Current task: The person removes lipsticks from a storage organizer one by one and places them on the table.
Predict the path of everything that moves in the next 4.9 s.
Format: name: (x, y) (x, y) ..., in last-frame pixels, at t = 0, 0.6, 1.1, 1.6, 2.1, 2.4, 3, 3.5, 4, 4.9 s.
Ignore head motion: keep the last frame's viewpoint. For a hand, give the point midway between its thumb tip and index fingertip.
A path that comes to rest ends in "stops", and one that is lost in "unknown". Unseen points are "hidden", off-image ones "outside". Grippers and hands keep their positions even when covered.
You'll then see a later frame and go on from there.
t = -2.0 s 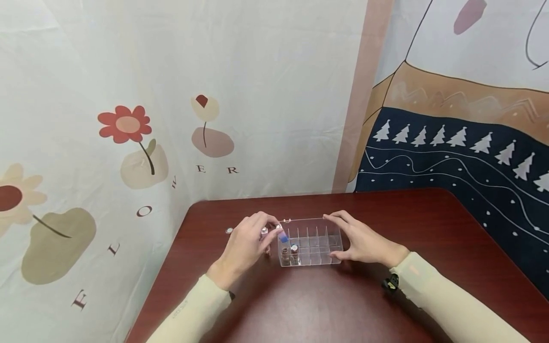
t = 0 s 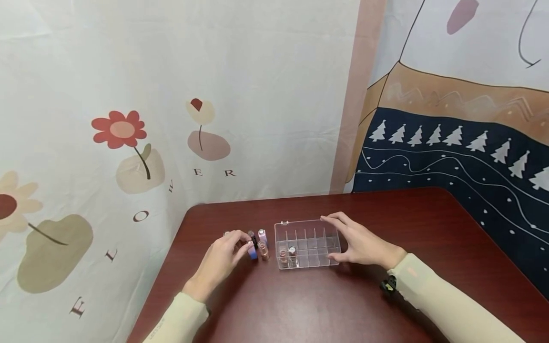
left hand: (242, 245) (243, 247) (243, 247) (245, 242) (254, 242) (269, 246) (281, 247) (285, 250) stops

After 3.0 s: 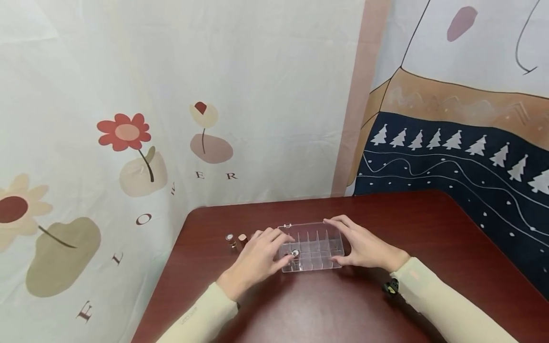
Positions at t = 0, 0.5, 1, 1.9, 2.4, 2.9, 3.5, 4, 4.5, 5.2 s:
dark lipstick with silver top: (296, 256) (296, 256) (296, 256) (295, 255) (294, 253) (292, 246) (284, 241) (274, 237) (260, 234) (239, 240)
left hand: (285, 250) (289, 253) (290, 253) (288, 253) (286, 250) (284, 244) (275, 237) (263, 233) (248, 230) (226, 238)

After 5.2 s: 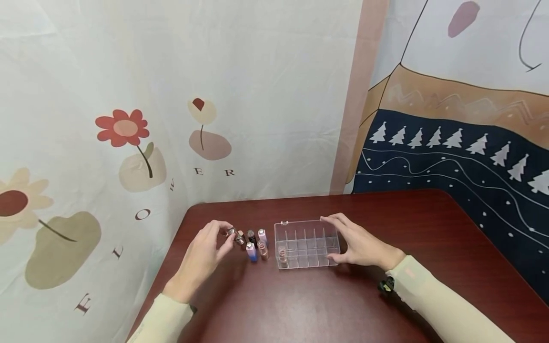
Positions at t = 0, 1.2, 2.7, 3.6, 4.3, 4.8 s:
dark lipstick with silver top: (236, 236) (240, 249) (239, 251) hidden hidden hidden
left hand: (223, 234) (231, 248) (234, 240) (266, 244) (277, 251) (277, 252)

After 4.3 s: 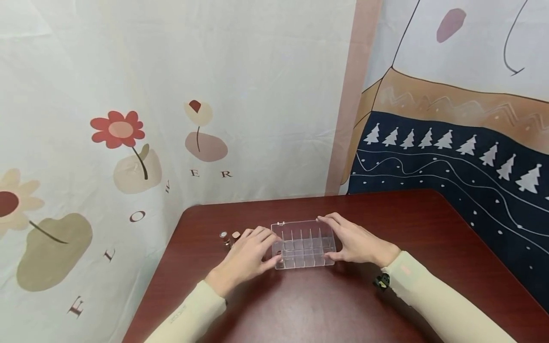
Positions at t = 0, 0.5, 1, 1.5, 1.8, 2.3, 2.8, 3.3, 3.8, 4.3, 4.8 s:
rose-gold lipstick with clear cap: (279, 256) (279, 256) (279, 255) (279, 254) (278, 252) (278, 249) (279, 247) (277, 246) (272, 243) (266, 240) (261, 239)
left hand: (273, 251) (273, 252) (273, 252) (272, 251) (272, 249) (271, 245) (270, 243) (267, 239) (260, 236) (254, 235) (248, 235)

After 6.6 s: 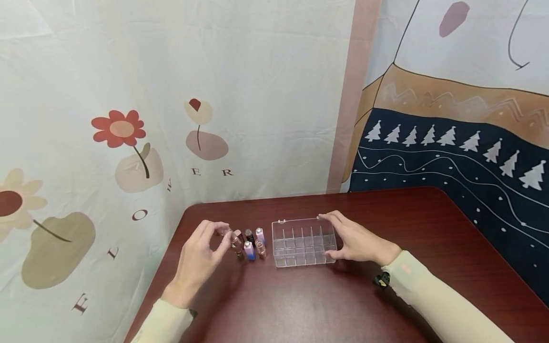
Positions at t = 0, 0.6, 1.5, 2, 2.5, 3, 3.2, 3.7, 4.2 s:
rose-gold lipstick with clear cap: (232, 236) (219, 239) (223, 250) stops
left hand: (219, 232) (204, 236) (210, 246) (214, 248) (215, 248) (216, 247) (216, 246) (216, 242) (227, 236)

